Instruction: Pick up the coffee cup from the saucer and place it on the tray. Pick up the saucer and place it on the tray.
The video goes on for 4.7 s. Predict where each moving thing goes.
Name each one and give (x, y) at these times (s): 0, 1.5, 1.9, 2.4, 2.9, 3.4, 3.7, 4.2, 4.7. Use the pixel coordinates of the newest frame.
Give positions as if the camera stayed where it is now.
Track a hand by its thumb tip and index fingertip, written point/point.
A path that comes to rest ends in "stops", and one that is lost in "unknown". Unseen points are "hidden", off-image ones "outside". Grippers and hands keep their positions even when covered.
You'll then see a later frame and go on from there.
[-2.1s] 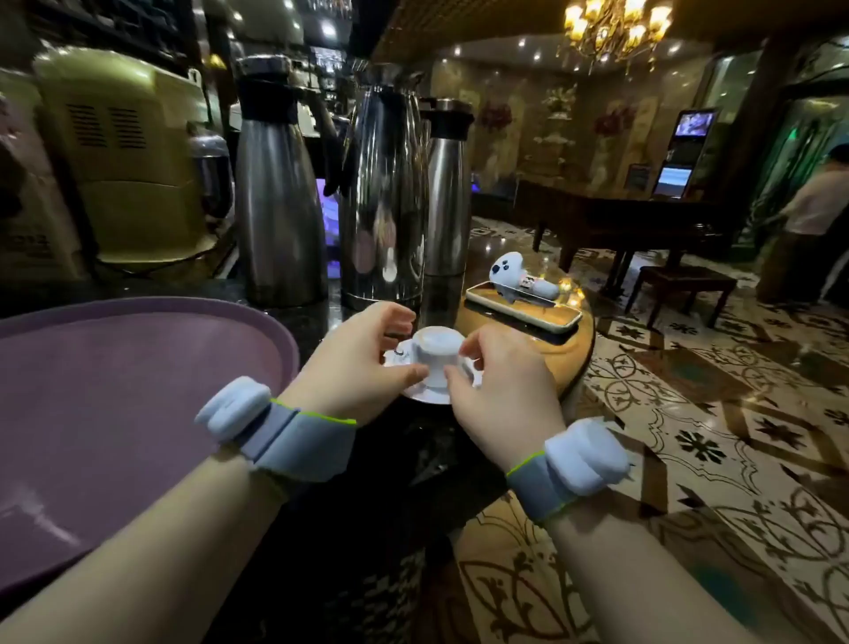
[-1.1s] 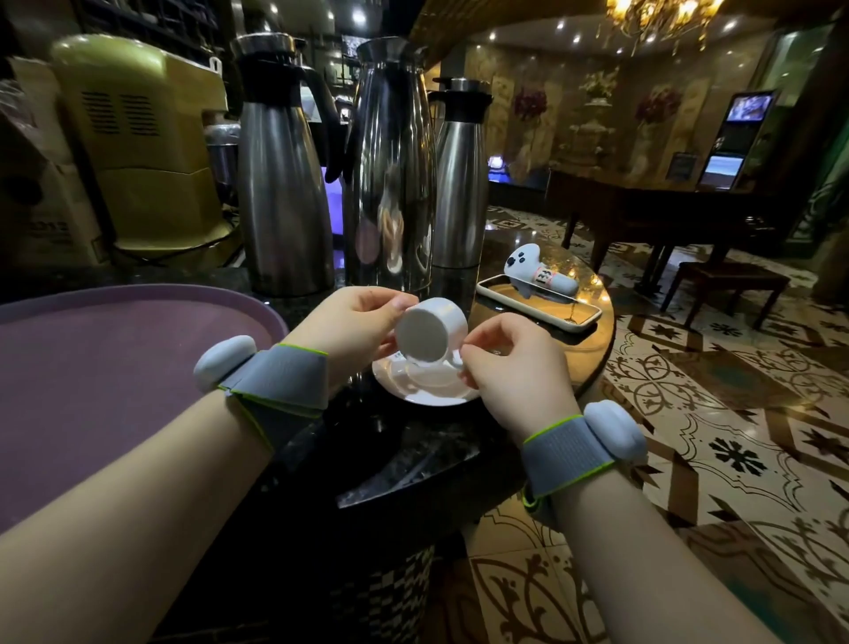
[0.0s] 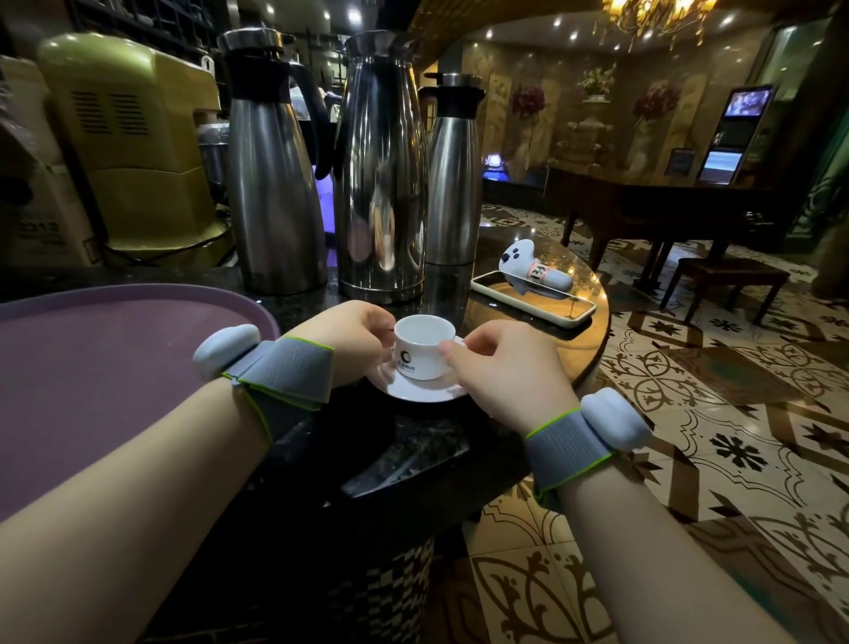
white coffee cup: (423, 347) (135, 345) (153, 356) (145, 355) stops
white saucer: (422, 373) (422, 373) (422, 373) (422, 373) (422, 373) (426, 366) (420, 364) (181, 296) outside
left hand: (388, 357)/(403, 353) (123, 382)/(99, 351) (142, 390)/(125, 360) (134, 406)/(120, 330) (397, 337)/(371, 302) (386, 345)/(380, 340) (372, 343)/(381, 337) (116, 271)/(127, 262) outside
right hand: (447, 331)/(456, 350) (187, 335)/(183, 339) (205, 347)/(199, 345) (197, 350)/(221, 344) (401, 316)/(409, 304) (483, 345)/(491, 353) (477, 340)/(479, 347) (267, 257)/(280, 269) (21, 325)/(18, 347)

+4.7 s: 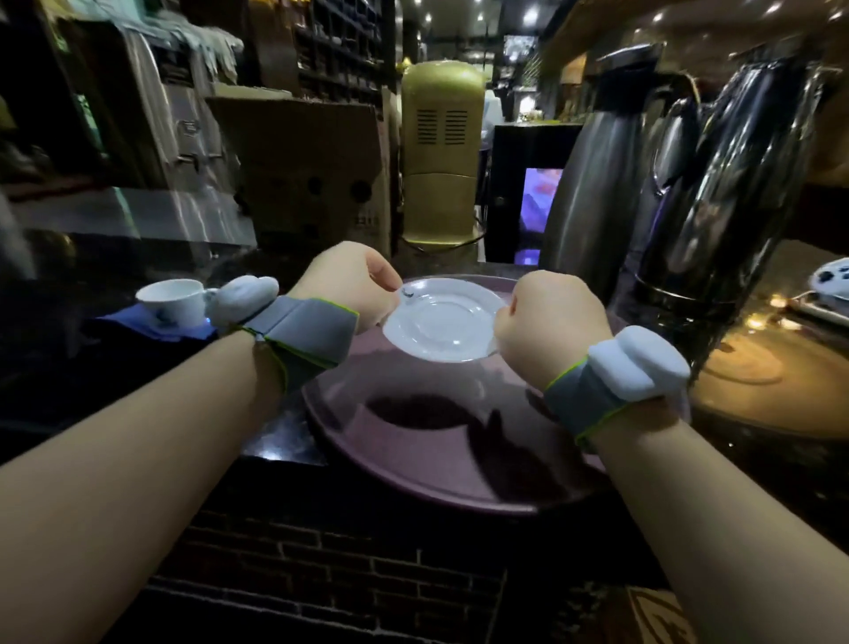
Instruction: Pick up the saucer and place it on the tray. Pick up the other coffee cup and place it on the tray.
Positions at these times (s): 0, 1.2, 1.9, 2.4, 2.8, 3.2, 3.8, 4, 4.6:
white saucer: (446, 319) (433, 350) stops
white coffee cup: (174, 304) (174, 304) (174, 304) (179, 307) (194, 283) (393, 311) (567, 380) stops
left hand: (398, 296)/(407, 294) (371, 279)/(376, 279) (169, 304)/(180, 239) (165, 340)/(190, 292) (176, 324)/(210, 275) (387, 356)/(402, 299) (566, 413)/(552, 350) (562, 419)/(553, 356) (562, 400)/(537, 311)
right hand: (511, 306)/(519, 324) (461, 299)/(469, 303) (207, 279)/(216, 261) (218, 291)/(221, 295) (242, 266)/(241, 273) (445, 296)/(438, 299) (616, 368)/(603, 366) (611, 374)/(599, 372) (610, 385)/(597, 360)

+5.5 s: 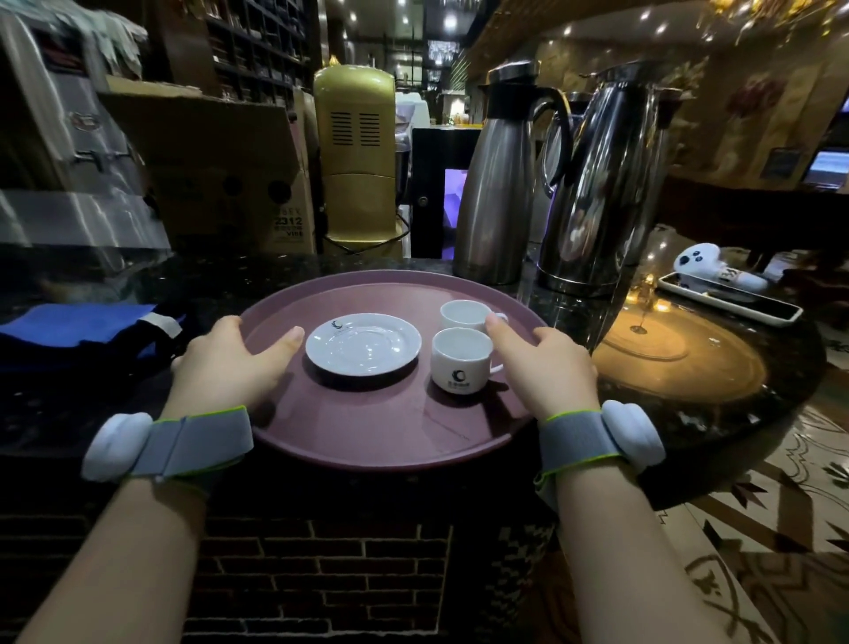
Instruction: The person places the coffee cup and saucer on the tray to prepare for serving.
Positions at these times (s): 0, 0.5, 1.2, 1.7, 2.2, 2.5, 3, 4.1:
round purple tray: (391, 365) (345, 372) outside outside outside outside outside outside
left hand: (302, 324)/(241, 322) (243, 332)/(198, 315) outside unknown
right hand: (494, 313)/(525, 334) (429, 315)/(473, 307) outside outside outside outside outside outside

